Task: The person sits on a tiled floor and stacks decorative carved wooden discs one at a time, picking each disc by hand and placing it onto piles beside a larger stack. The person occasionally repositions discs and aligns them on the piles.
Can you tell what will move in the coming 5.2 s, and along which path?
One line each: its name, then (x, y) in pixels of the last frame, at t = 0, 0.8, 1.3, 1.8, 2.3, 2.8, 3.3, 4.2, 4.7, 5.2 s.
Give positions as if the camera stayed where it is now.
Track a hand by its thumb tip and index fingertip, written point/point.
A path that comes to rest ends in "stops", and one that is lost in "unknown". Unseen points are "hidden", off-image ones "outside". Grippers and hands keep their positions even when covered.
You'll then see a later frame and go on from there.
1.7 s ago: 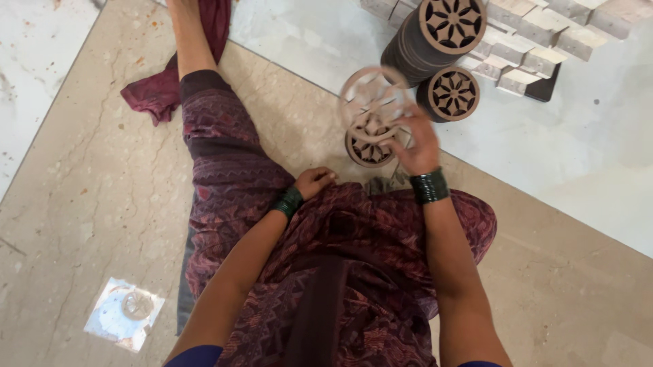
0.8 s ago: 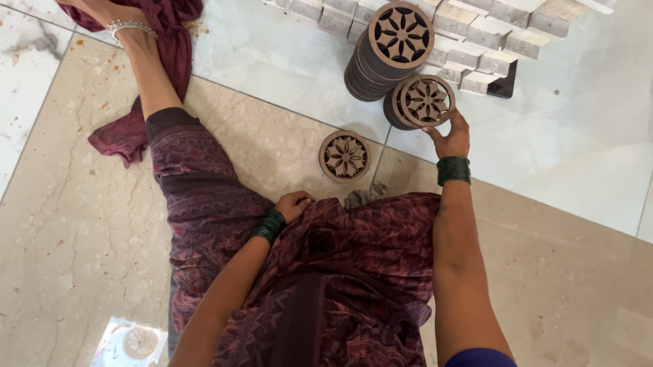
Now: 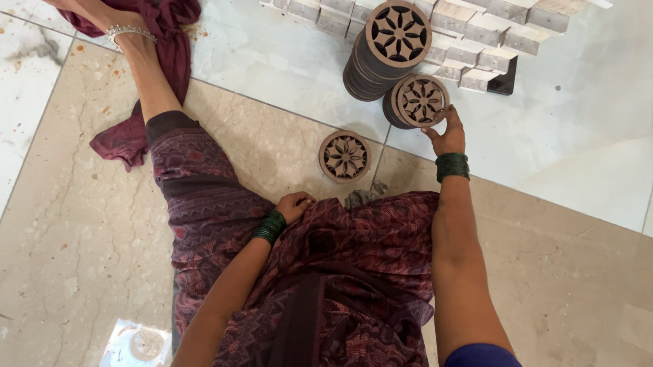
right hand: (422, 130)/(438, 115) (413, 128)/(423, 120) (413, 126)/(424, 120) (415, 127)/(425, 121) (416, 126)/(427, 118) (414, 127)/(424, 119) (415, 126)/(426, 117) (414, 126)/(424, 118) (422, 121)/(432, 112) (363, 150)/(369, 133)

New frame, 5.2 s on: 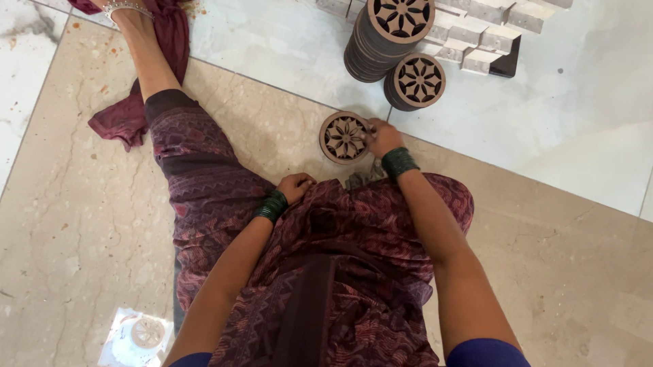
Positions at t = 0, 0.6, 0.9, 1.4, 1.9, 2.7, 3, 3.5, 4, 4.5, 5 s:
carved wooden disc: (345, 137) (347, 138) (335, 157) (310, 144) (307, 146) (313, 150) (345, 126) (432, 84) (423, 81) stops
left hand: (313, 180)/(317, 179) (317, 170)/(320, 165) (316, 166)/(311, 156) (297, 152)/(297, 162) (291, 152)/(297, 158) (295, 152)/(300, 160) (299, 154)/(310, 159) (308, 166)/(315, 169) (307, 172)/(314, 174) stops
right hand: (364, 135)/(369, 118) (369, 131)/(368, 117) (351, 144)/(350, 133) (340, 162)/(339, 149) (336, 169)/(333, 151) (337, 171)/(333, 158) (363, 147)/(360, 137) (430, 120)/(441, 105) (418, 114)/(427, 101) stops

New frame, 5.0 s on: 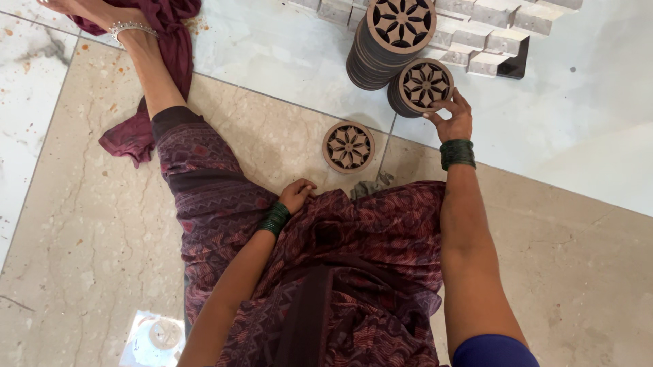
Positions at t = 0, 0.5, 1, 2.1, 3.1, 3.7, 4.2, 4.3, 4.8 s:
carved wooden disc: (349, 147) (349, 147) (349, 147) (349, 147) (354, 141) (354, 140) (337, 154) (333, 160) (318, 165)
carved wooden disc: hidden hidden hidden hidden hidden hidden (342, 155) (337, 161) (322, 167)
left hand: (313, 183)/(319, 184) (313, 183)/(319, 185) (312, 183)/(319, 185) (317, 182)/(321, 182) (316, 183)/(320, 182) (319, 182)/(322, 182) (312, 167)/(321, 165) (311, 165)/(319, 164) (307, 166)/(310, 164)
right hand: (423, 117)/(432, 102) (422, 117)/(435, 102) (422, 116)/(437, 101) (383, 155)/(373, 140) (381, 156)/(375, 144) (382, 157)/(377, 147) (363, 168)/(360, 156) (360, 173)/(357, 161) (351, 178)/(344, 164)

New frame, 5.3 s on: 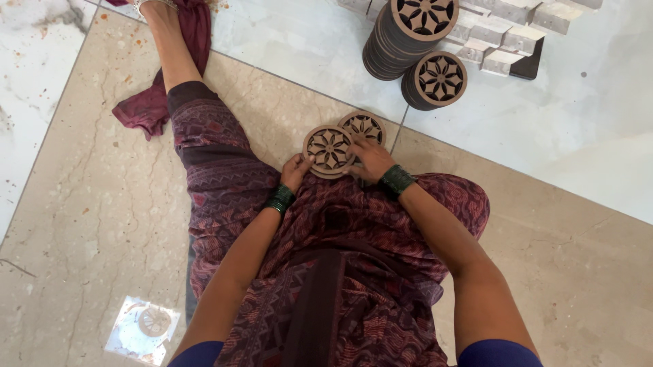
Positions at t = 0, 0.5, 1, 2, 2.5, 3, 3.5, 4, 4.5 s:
carved wooden disc: (330, 150) (330, 150) (334, 140) (459, 73) (447, 79) (442, 80) stops
left hand: (316, 152)/(316, 157) (314, 153)/(316, 154) (315, 155)/(317, 153) (321, 163)/(319, 157) (322, 166)/(320, 158) stops
right hand: (347, 172)/(351, 155) (346, 174)/(351, 153) (351, 165)/(356, 146) (444, 101)/(462, 100) (432, 106)/(454, 101) (429, 108)/(448, 101) (428, 109)/(447, 101) (426, 109)/(448, 96) (426, 108)/(465, 84)

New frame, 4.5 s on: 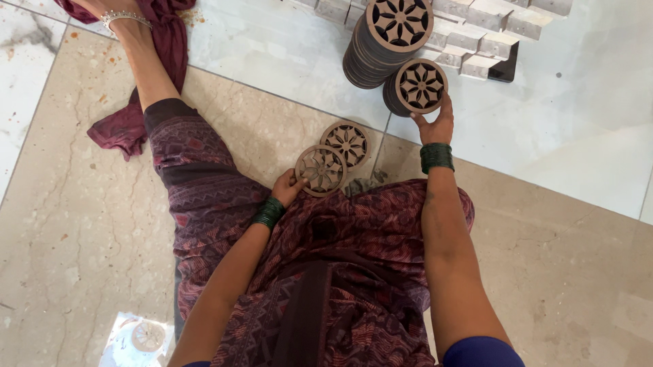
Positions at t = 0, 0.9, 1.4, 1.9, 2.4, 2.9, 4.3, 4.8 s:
carved wooden disc: (320, 170) (319, 165) (315, 157) (314, 158) (315, 141) (470, 63) (425, 85) (424, 85)
left hand: (309, 177)/(307, 170) (307, 171)/(308, 166) (302, 166)/(304, 159) (301, 165)/(305, 159) (286, 156)/(305, 164) (308, 171)/(313, 171) (309, 178)/(314, 178) (309, 179)/(314, 178)
right hand: (410, 113)/(446, 88) (411, 112)/(438, 88) (342, 179)/(337, 162) (338, 178)/(336, 155) (339, 164)/(339, 143) (445, 100)/(465, 96) (416, 114)/(434, 104) (415, 113)/(434, 101)

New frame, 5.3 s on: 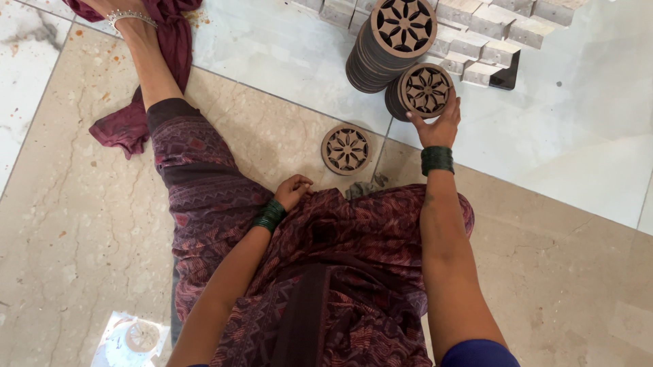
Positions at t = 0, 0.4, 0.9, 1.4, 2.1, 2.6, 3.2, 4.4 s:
right hand: (404, 114)/(454, 85) (398, 111)/(451, 82) (399, 112)/(451, 84) (400, 108)/(450, 83) (400, 114)/(447, 85) (404, 106)/(453, 83) (450, 96)/(464, 98) (437, 98)/(443, 100)

